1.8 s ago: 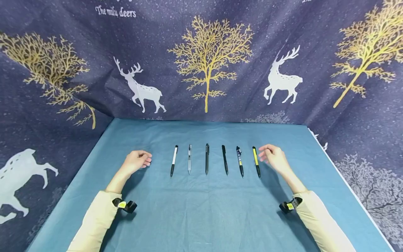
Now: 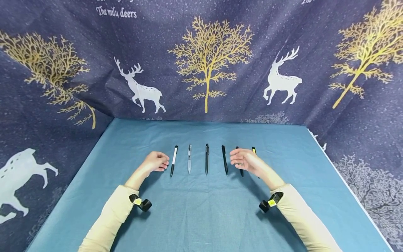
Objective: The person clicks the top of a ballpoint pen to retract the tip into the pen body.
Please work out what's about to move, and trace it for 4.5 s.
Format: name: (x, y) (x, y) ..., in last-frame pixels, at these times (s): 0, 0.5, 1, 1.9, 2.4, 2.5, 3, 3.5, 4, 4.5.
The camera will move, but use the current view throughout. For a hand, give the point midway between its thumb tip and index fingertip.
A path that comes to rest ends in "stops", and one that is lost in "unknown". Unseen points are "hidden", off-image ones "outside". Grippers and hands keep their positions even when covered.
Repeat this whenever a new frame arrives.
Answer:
white pen with black grip: (174, 160) (174, 160) (174, 160) (176, 160) (186, 161) (189, 162) (197, 168) (200, 171) (205, 173) (208, 172)
left hand: (166, 160) (171, 165) (173, 167) (176, 163) (187, 164) (190, 164) (197, 170) (201, 174) (206, 174) (209, 176)
right hand: (232, 154) (226, 154) (221, 155) (218, 156) (215, 156) (215, 155) (213, 154) (209, 153) stops

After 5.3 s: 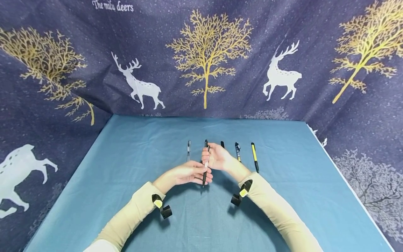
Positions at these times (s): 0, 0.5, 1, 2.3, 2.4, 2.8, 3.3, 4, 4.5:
white pen with black grip: (206, 167) (205, 167) (204, 167) (201, 163) (200, 163) (199, 162) (196, 159) (188, 156) (182, 156)
left hand: (208, 172) (207, 171) (206, 170) (204, 168) (204, 168) (200, 169) (196, 167) (188, 162) (182, 162)
right hand: (207, 146) (207, 147) (206, 148) (202, 144) (201, 144) (201, 143) (195, 144) (193, 145) (189, 148)

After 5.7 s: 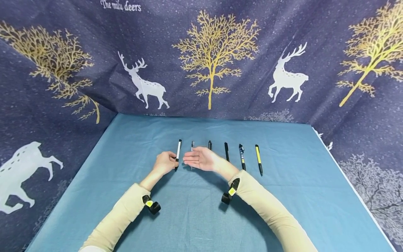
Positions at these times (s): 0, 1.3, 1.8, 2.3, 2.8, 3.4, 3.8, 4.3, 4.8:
clear pen: (192, 149) (192, 149) (192, 149) (192, 149) (193, 155) (196, 156) (196, 155) (198, 154) (204, 157)
left hand: (176, 161) (189, 158) (195, 162) (193, 160) (192, 161) (193, 163) (194, 161) (197, 161) (202, 162)
right hand: (188, 152) (201, 146) (203, 145) (204, 146) (204, 146) (203, 146) stops

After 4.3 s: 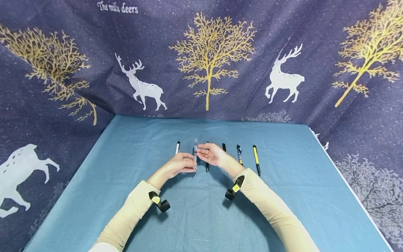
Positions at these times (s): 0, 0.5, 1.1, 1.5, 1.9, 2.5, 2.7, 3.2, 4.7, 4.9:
clear pen: (195, 155) (201, 158) (202, 161) stops
left hand: (195, 162) (200, 163) (205, 168) stops

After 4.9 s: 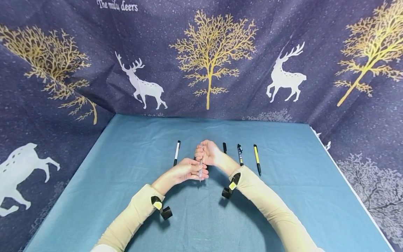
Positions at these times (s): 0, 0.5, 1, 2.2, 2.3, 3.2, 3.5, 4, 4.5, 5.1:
clear pen: (201, 162) (201, 161) (200, 159) (195, 156) (195, 156) (193, 156) stops
left hand: (204, 167) (204, 167) (202, 166) (195, 161) (195, 161) (192, 161) (192, 161) (191, 163) (191, 162) (189, 160)
right hand: (200, 146) (200, 145) (199, 143) (195, 143) (195, 143) (195, 145) (195, 145) (193, 147) (192, 148) (195, 145)

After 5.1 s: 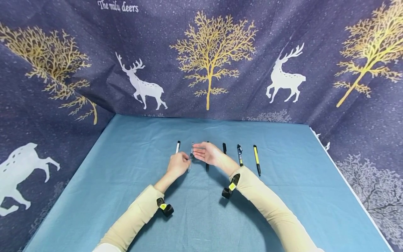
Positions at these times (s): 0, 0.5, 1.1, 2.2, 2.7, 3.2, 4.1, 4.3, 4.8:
left hand: (189, 160) (198, 158) (202, 159) (206, 166) stops
right hand: (195, 146) (201, 144) (207, 144) stops

